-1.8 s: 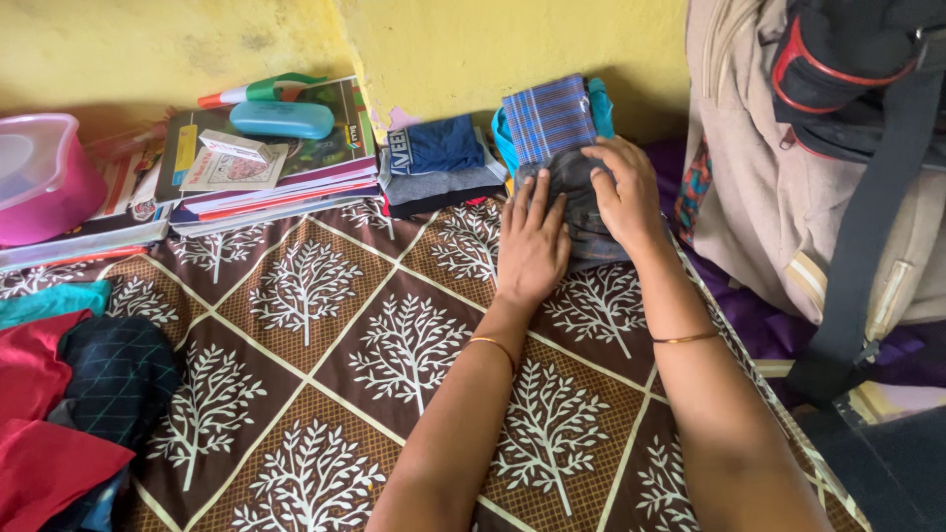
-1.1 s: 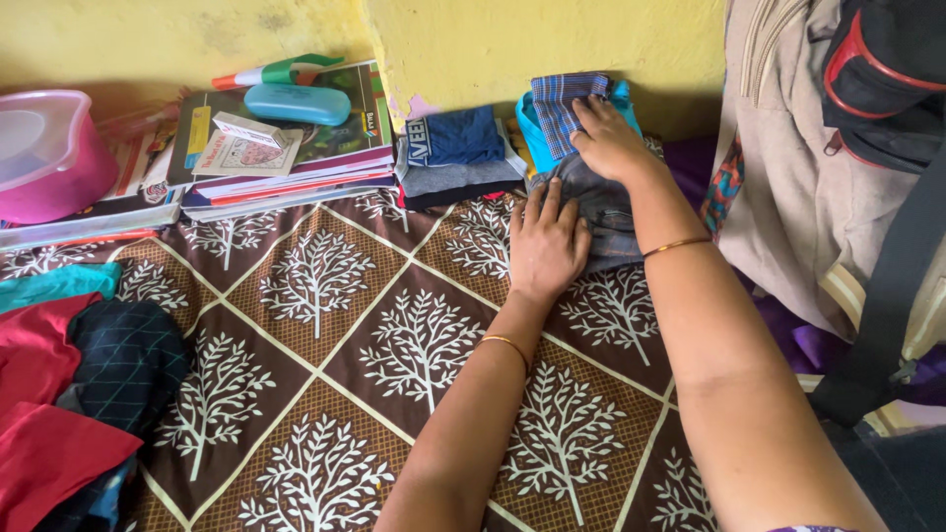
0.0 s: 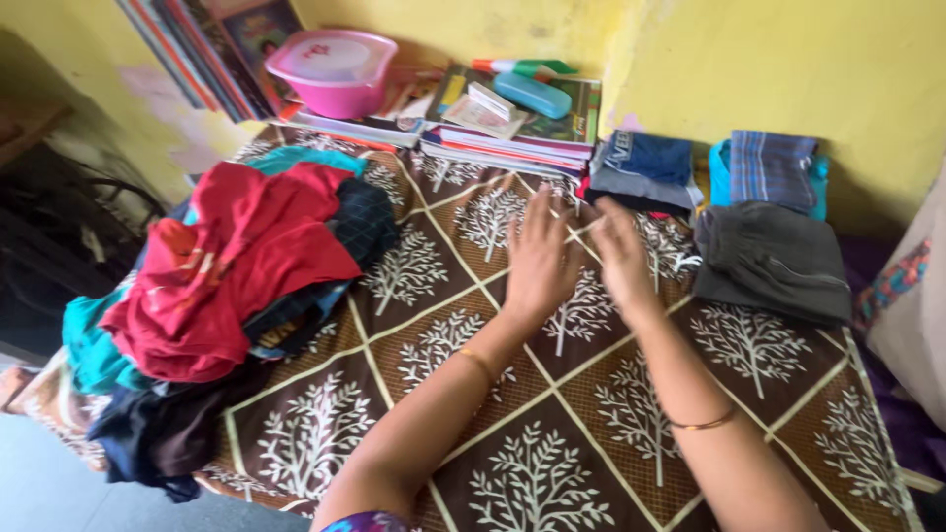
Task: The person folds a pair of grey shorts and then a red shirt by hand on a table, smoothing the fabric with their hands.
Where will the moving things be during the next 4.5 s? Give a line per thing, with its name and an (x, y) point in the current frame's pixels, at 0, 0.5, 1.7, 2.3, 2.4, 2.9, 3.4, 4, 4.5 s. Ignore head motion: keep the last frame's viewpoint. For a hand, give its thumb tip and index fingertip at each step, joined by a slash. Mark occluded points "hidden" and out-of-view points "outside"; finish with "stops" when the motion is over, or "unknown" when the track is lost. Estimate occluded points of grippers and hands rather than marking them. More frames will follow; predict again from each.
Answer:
red shirt: (236, 266) (236, 266) (371, 236) (568, 256) (559, 256) (540, 248) (505, 278) (513, 260) (515, 282)
left hand: (576, 245)/(565, 201) (307, 313)/(273, 281) (378, 264)/(371, 248) (559, 170)/(541, 122) (543, 175)/(518, 125) (460, 237)/(440, 194) (488, 356)/(457, 327) (424, 291)/(428, 274) (448, 288)/(459, 260)
right hand: (600, 222)/(602, 201) (332, 302)/(331, 273) (548, 183)/(539, 171) (599, 296)/(577, 277) (618, 268)/(603, 250) (661, 149)/(673, 117) (590, 333)/(586, 308) (627, 302)/(625, 288) (551, 341)/(554, 276)

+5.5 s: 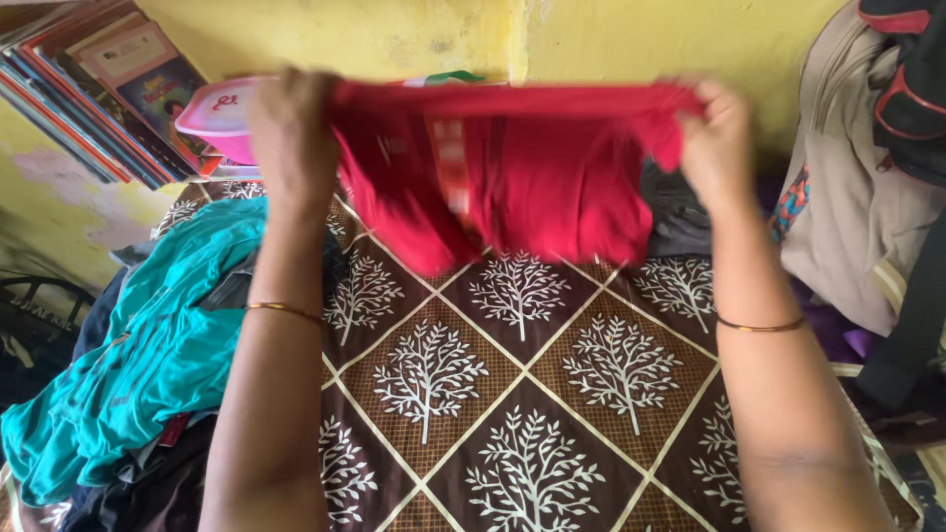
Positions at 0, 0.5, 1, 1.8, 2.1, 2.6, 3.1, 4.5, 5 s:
red shirt: (495, 170) (492, 248) (487, 313) (494, 331) (489, 333) (489, 335) (497, 334) (492, 314) (500, 314)
left hand: (316, 113)/(330, 93) (330, 318)/(356, 301) (359, 444)/(368, 408) (377, 258)/(362, 251) (375, 259)/(353, 258) (366, 239)/(343, 254) (381, 235)/(378, 222) (597, 209)/(591, 197) (589, 201)/(578, 187)
right hand: (672, 118)/(659, 88) (682, 283)/(649, 257) (696, 367)/(666, 362) (521, 266)/(526, 241) (517, 271)/(523, 243) (518, 272)/(525, 243) (548, 231)/(550, 222) (631, 178)/(630, 174) (617, 192)/(616, 192)

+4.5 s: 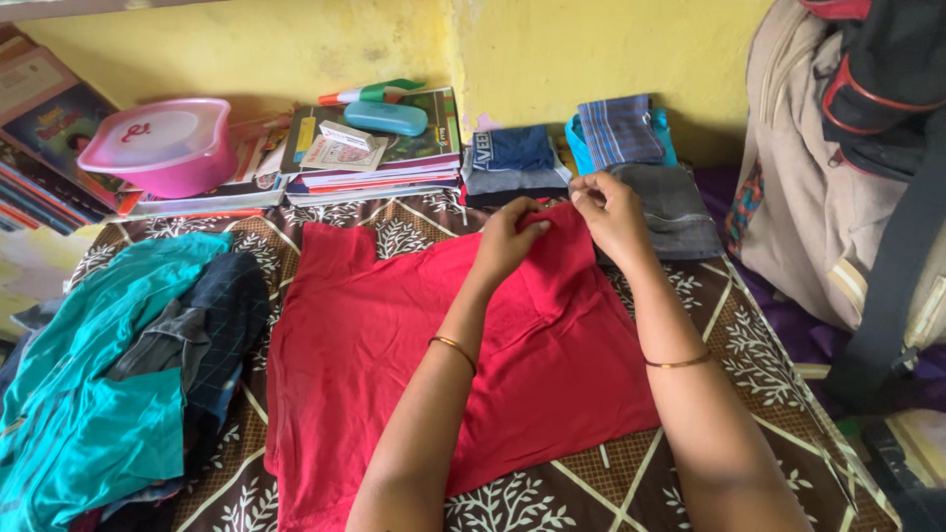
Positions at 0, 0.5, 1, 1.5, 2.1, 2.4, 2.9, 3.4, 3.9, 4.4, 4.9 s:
red shirt: (443, 352) (450, 355) (447, 356) (447, 358) (457, 358) (475, 353) (474, 352) (467, 364) (452, 362) (443, 329) (426, 327)
left hand: (545, 227)/(537, 215) (533, 224)/(520, 210) (537, 224)/(532, 215) (536, 218)/(533, 215) (528, 200)/(527, 196) (552, 168)/(552, 162) (461, 255)/(446, 244) (384, 287)/(366, 279) (305, 265)/(288, 263) (315, 259)/(298, 244) (444, 430)/(453, 402)
right hand: (575, 194)/(574, 189) (561, 211)/(561, 211) (549, 227)/(540, 211) (551, 220)/(545, 211) (575, 206)/(572, 185) (563, 189)/(563, 176) (574, 193)/(573, 190) (560, 207)/(564, 206) (555, 215)/(551, 212) (544, 215)/(539, 191) (578, 421)/(545, 383)

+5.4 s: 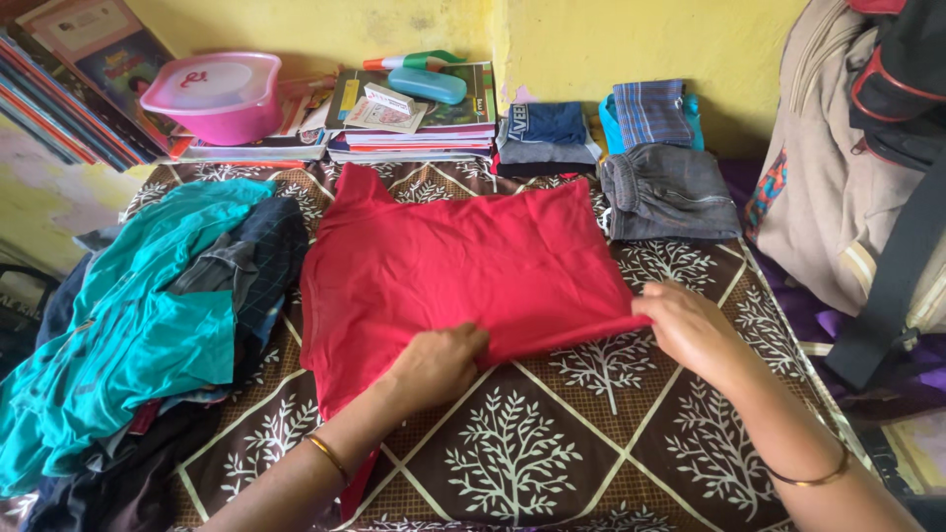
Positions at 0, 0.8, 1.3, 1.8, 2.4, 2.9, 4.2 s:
red shirt: (458, 281) (481, 299) (482, 308) (470, 291) (466, 279) (465, 279) (460, 285)
left hand: (467, 359)/(472, 349) (450, 220)/(451, 211) (366, 218)/(345, 207) (396, 207)/(394, 193) (567, 367)/(565, 338) (560, 286)/(559, 277) (571, 295)/(538, 240)
right hand: (660, 320)/(637, 313) (583, 201)/(588, 174) (569, 192)/(571, 183) (552, 187)/(549, 178) (601, 264)/(617, 260) (601, 238)/(599, 238) (567, 199)/(570, 197)

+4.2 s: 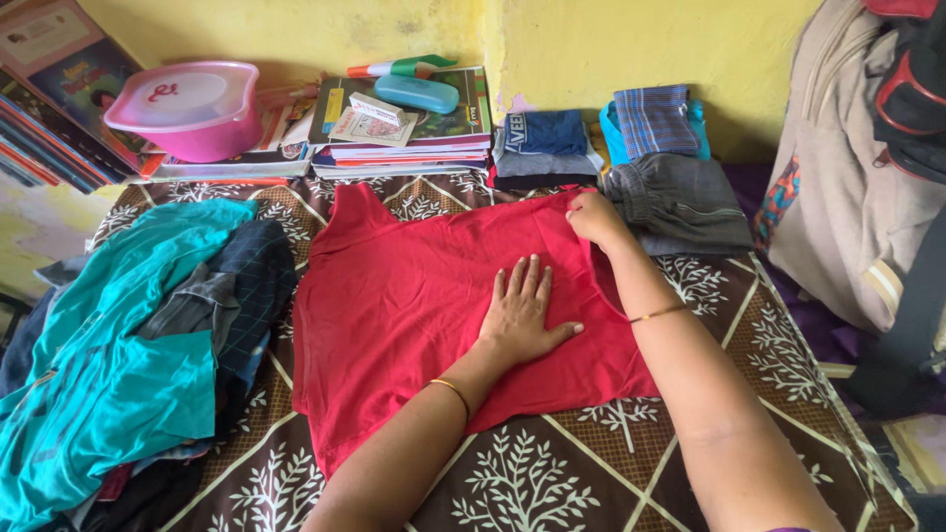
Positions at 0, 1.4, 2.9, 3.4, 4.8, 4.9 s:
red shirt: (458, 310) (463, 311) (466, 312) (461, 305) (476, 318) (476, 318)
left hand: (582, 328)/(544, 265) (580, 329)/(563, 265) (615, 334)/(621, 295) (640, 350)/(624, 286) (470, 299)/(446, 267) (470, 295)/(441, 258)
right hand: (571, 213)/(574, 210) (583, 191)/(581, 195) (635, 310)/(650, 305) (647, 329)/(674, 334) (469, 252)/(469, 236) (470, 246)/(479, 211)

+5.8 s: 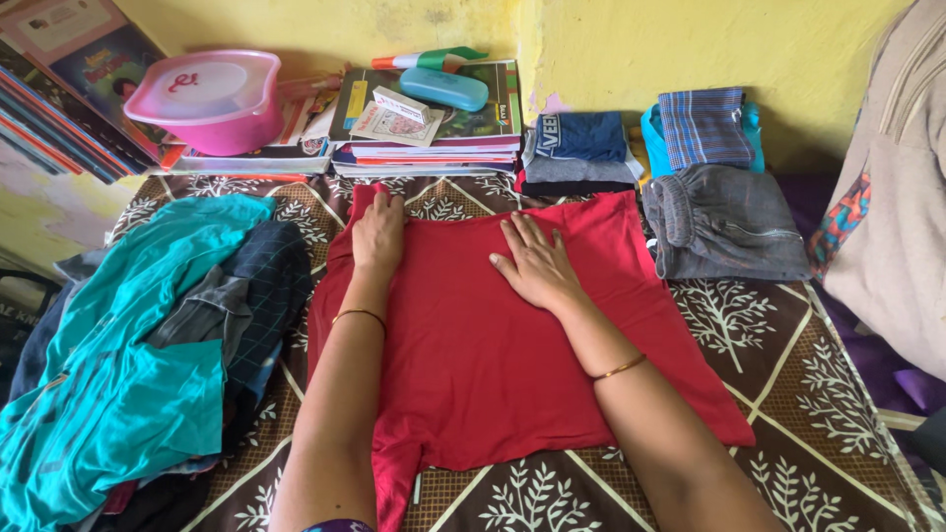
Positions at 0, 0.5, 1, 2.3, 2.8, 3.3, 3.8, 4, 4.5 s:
red shirt: (500, 332) (493, 333) (493, 333) (469, 348) (469, 362) (475, 352) stops
left hand: (398, 217)/(395, 210) (414, 280)/(385, 251) (377, 275)/(347, 248) (397, 473)/(370, 434) (322, 525)/(294, 527) (308, 419)/(273, 414) (291, 436)/(291, 426) (322, 402)/(321, 383) (433, 394)/(419, 340)
right hand: (494, 259)/(510, 220) (493, 257)/(507, 220) (399, 323)/(402, 275) (403, 456)/(407, 438) (418, 529)/(423, 517) (376, 460)/(357, 396) (370, 512)/(334, 457) (367, 520)/(337, 463) (471, 367)/(470, 319)

